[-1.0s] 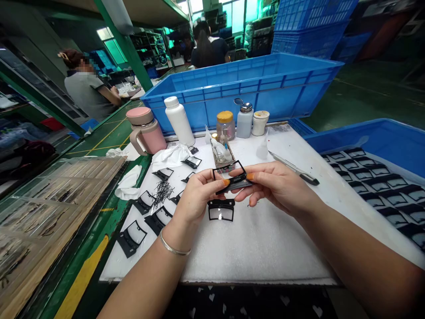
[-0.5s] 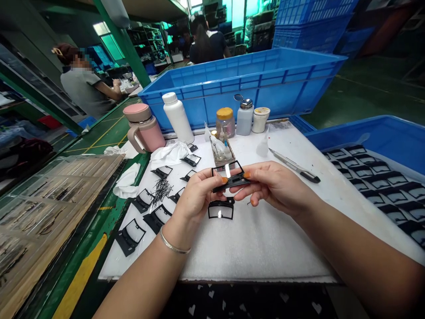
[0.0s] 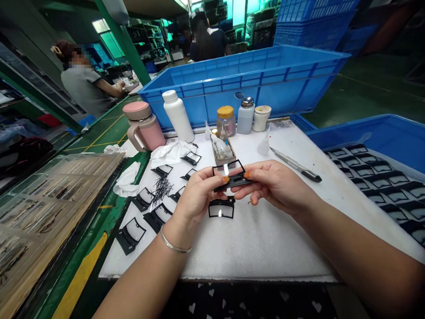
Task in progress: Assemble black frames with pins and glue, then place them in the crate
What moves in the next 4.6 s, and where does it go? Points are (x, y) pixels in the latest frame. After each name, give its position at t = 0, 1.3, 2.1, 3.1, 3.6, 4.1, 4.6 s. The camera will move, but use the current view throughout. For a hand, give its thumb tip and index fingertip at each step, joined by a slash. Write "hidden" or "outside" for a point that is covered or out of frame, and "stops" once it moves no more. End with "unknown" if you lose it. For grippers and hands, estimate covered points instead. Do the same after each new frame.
black frame with clear window: (230, 175) (230, 175) (231, 173) (238, 167) (236, 170) (242, 172) (240, 171)
left hand: (229, 178)/(224, 182) (230, 178)/(222, 182) (230, 177)/(223, 181) (237, 173)/(243, 161) (224, 168)/(233, 160) (242, 181)/(245, 177) (238, 178)/(243, 176)
right hand: (242, 176)/(227, 176) (241, 177)/(228, 177) (246, 163)/(240, 170) (241, 175)/(230, 171) (249, 159)/(249, 169) (254, 162)/(261, 174) (252, 161)/(257, 172)

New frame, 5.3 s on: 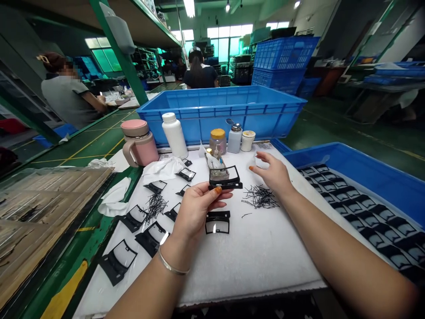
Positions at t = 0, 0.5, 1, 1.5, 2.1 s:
translucent white glue bottle: (254, 162) (263, 154) (279, 160) (267, 170) (252, 182)
right hand: (251, 167)/(256, 153) (261, 155)/(259, 155) (286, 164)/(284, 158) unknown

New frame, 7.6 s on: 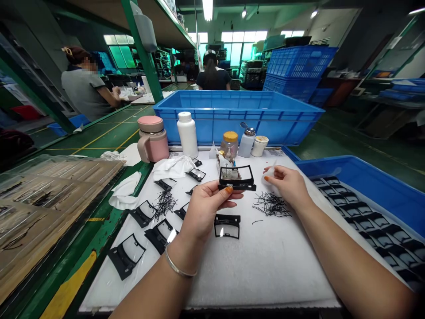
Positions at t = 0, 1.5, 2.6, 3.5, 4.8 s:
black frame with clear window: (236, 177) (221, 171) (234, 179) (235, 180) (211, 165)
thin applicator stick: hidden (223, 161) (245, 175) (252, 177) (230, 160)
left hand: (235, 185)/(239, 184) (221, 177)/(224, 176) (233, 185)/(237, 185) (234, 186)/(238, 188) (213, 173)/(214, 172)
right hand: (264, 177)/(265, 172) (231, 164)/(225, 164) (267, 166)/(257, 167) (275, 162)/(265, 168) (233, 155)/(233, 165)

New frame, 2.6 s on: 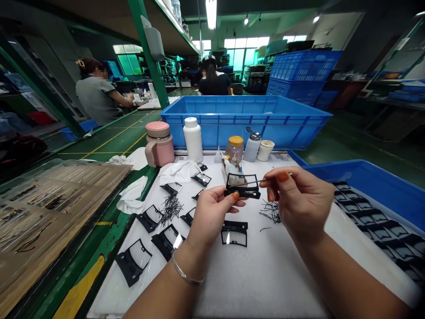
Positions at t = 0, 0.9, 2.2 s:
black frame with clear window: (242, 185) (243, 186) (219, 171)
thin applicator stick: (254, 182) (262, 184) (237, 165)
left hand: (241, 191)/(245, 191) (242, 192)/(246, 194) (221, 179)/(221, 177)
right hand: (277, 173)/(267, 174) (286, 169)/(275, 175) (240, 160)/(240, 170)

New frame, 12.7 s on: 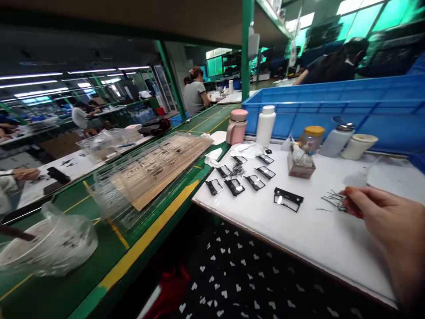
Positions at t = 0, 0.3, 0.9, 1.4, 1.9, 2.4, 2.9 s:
black frame with clear window: (288, 199) (288, 199) (296, 201) (307, 195) (329, 181) (328, 177) (315, 172)
right hand: (346, 190)/(346, 194) (347, 189)/(343, 195) (355, 185)/(348, 195) (352, 185)/(347, 197) (334, 190)/(325, 190) (331, 173)/(329, 182) (326, 173)/(322, 180)

